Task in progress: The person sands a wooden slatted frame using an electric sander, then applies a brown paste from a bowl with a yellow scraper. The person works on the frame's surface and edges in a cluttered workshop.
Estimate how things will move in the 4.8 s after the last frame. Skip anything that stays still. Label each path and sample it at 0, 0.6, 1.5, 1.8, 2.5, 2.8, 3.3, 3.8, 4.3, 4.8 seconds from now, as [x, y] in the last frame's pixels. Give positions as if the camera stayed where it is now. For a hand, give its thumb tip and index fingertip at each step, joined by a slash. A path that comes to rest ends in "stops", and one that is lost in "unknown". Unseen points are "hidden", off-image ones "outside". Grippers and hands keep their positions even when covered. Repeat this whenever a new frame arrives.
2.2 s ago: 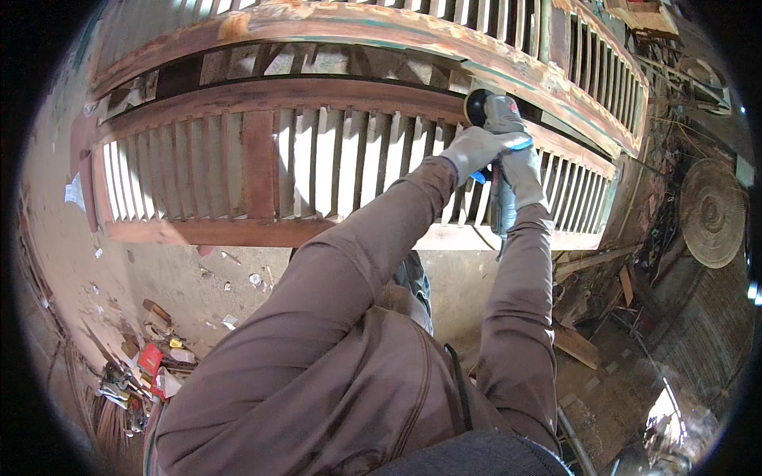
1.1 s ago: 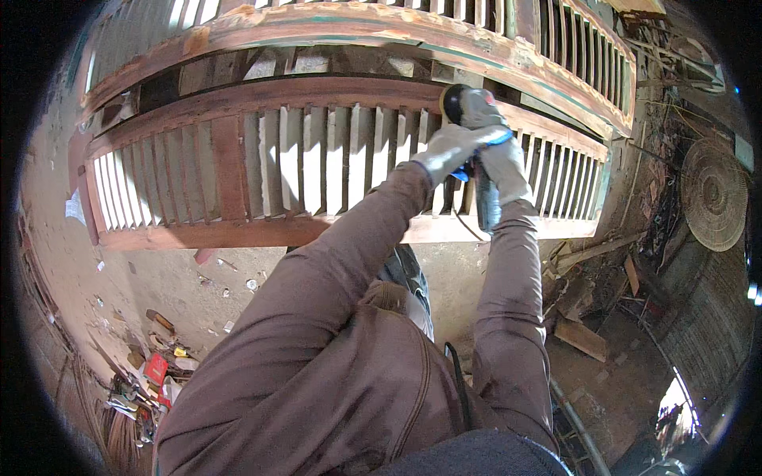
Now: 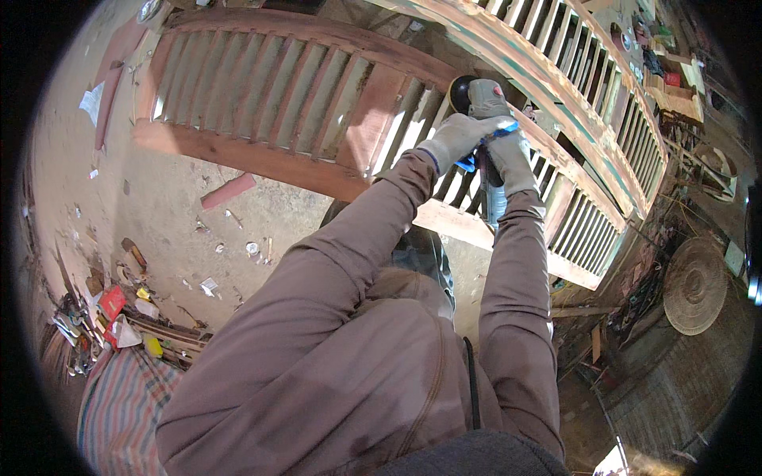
gray and black corded electric sander: [489, 145] [510, 198] [581, 326] [595, 298] [576, 229] [560, 229] [559, 210] [571, 197] [565, 199] [556, 212]
left hand: [506, 125]/[489, 136] [503, 227]/[497, 209] [479, 288]/[478, 275] [462, 256]/[448, 253] [575, 273]/[563, 250] [557, 277]/[553, 250] [564, 215]/[563, 215] [586, 199]/[577, 198] [578, 202]/[569, 192] [570, 216]/[560, 217]
right hand: [477, 129]/[487, 122] [513, 172]/[518, 172] [601, 321]/[595, 311] [613, 291]/[608, 279] [567, 240]/[572, 213] [554, 245]/[556, 213] [557, 224]/[557, 199] [568, 205]/[568, 178] [563, 214]/[564, 184] [553, 227]/[554, 197]

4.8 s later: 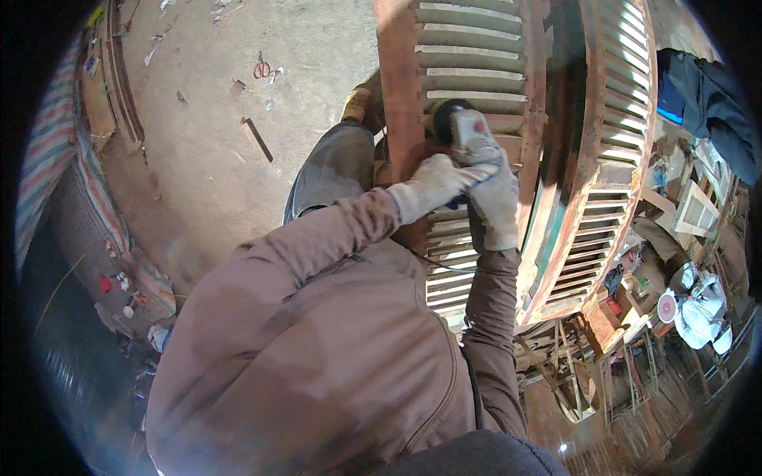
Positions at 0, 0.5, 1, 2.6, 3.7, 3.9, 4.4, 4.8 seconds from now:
gray and black corded electric sander: [476, 161] [520, 153] [474, 143] [470, 118] [523, 107] [520, 108] [539, 107] [459, 66]
left hand: [490, 176]/[469, 182] [537, 160]/[520, 158] [478, 153]/[479, 155] [490, 123]/[479, 139] [546, 109]/[524, 122] [536, 107]/[510, 126] [559, 106]/[533, 123] [475, 66]/[466, 90]
right hand: [460, 167]/[490, 145] [506, 154]/[531, 141] [460, 149]/[491, 130] [463, 128]/[494, 105] [509, 107]/[526, 96] [499, 104]/[515, 94] [521, 100]/[534, 91] [445, 75]/[475, 54]

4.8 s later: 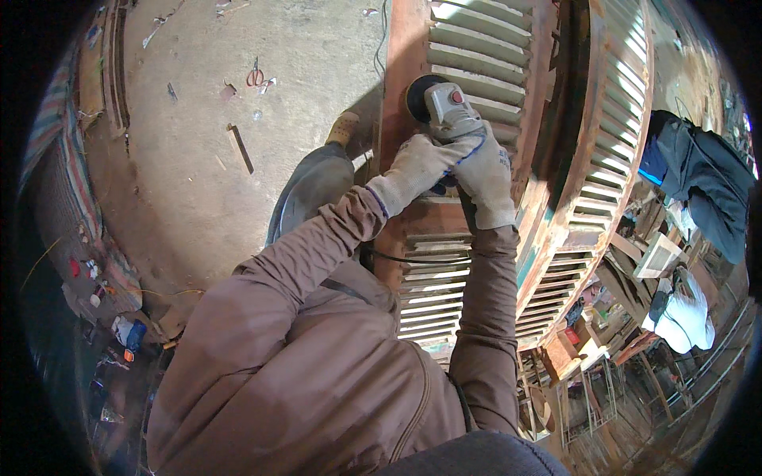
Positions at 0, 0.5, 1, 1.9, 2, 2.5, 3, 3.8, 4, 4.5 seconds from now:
gray and black corded electric sander: [458, 137] [534, 168] [519, 156] [519, 136] [488, 127] [538, 149] [473, 106] [499, 114] [522, 123] [506, 118]
left hand: [475, 145]/[460, 159] [558, 172]/[528, 172] [534, 161]/[505, 164] [540, 141]/[508, 148] [509, 137]/[478, 145] [560, 153]/[531, 155] [493, 117]/[473, 125] [519, 119]/[494, 131] [541, 122]/[509, 134] [528, 126]/[498, 136]
right hand: [444, 144]/[476, 122] [516, 158]/[523, 153] [507, 150]/[516, 143] [505, 137]/[517, 129] [478, 135]/[498, 124] [523, 138]/[540, 129] [460, 112]/[493, 101] [484, 116]/[506, 113] [507, 117]/[520, 111] [489, 118]/[510, 110]

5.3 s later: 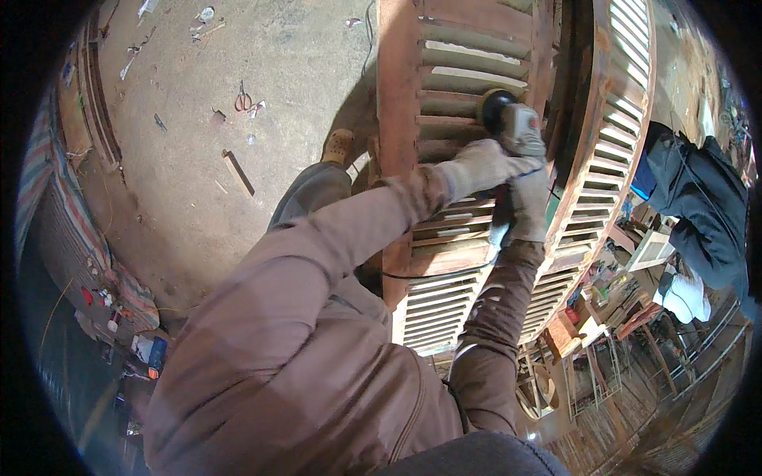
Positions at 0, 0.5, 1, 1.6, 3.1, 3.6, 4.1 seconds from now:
gray and black corded electric sander: [513, 155] [462, 137] [519, 162] [524, 136] [542, 122] [496, 101] [532, 114]
left hand: [526, 179]/[511, 166] [482, 152]/[468, 155] [541, 172]/[511, 174] [535, 147]/[516, 145] [553, 128]/[526, 129] [478, 128]/[481, 116] [538, 119]/[519, 122]
right hand: [503, 155]/[518, 141] [452, 149]/[480, 128] [511, 158]/[529, 141] [512, 132]/[529, 125] [527, 113]/[538, 102] [474, 101]/[497, 93] [517, 110]/[530, 100]

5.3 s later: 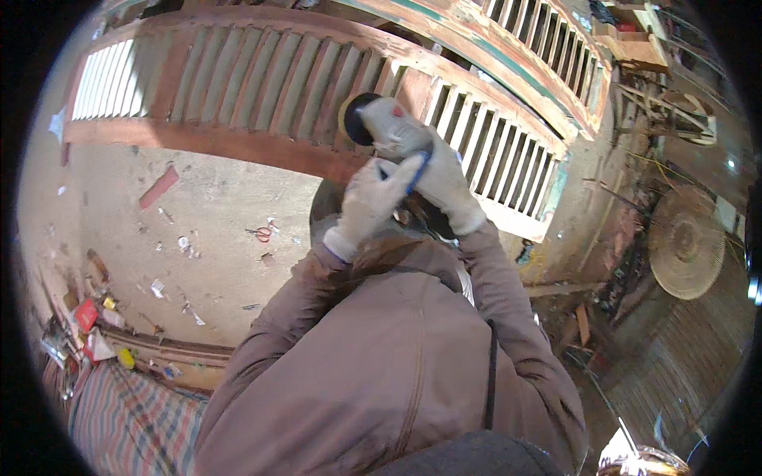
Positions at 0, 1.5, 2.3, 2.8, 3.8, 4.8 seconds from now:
gray and black corded electric sander: [407, 149] [578, 237] [567, 205] [579, 185] [578, 178] [572, 196]
left hand: [422, 171]/[404, 176] [506, 253]/[497, 249] [577, 206]/[574, 204] [586, 183]/[579, 174] [588, 183]/[581, 171] [580, 201]/[578, 193]
right hand: [387, 162]/[411, 129] [572, 240]/[578, 221] [563, 206]/[560, 187] [573, 190]/[570, 175] [569, 181]/[565, 169] [568, 200]/[566, 183]

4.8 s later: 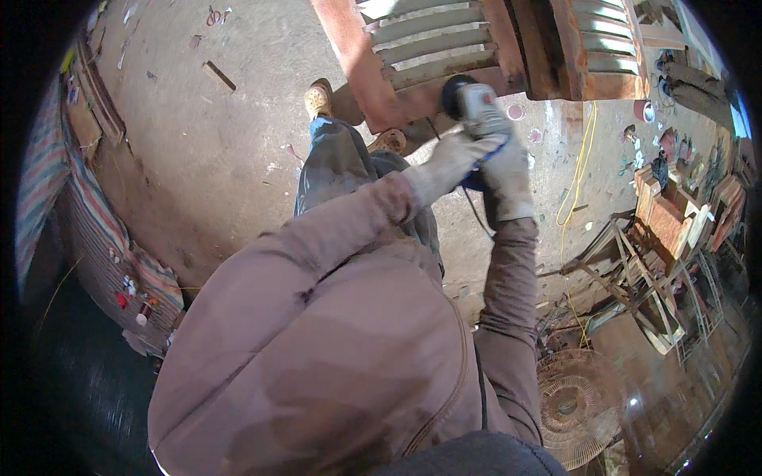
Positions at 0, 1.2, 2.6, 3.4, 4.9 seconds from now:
gray and black corded electric sander: [486, 137] [500, 130] [430, 102] [423, 91] [504, 78]
left hand: [493, 143]/[499, 140] [517, 135]/[515, 130] [449, 103]/[452, 101] [442, 98]/[438, 95] [524, 75]/[516, 83]
right hand: [475, 136]/[492, 125] [491, 125]/[499, 114] [429, 108]/[450, 87] [416, 100]/[441, 72] [492, 78]/[509, 70]

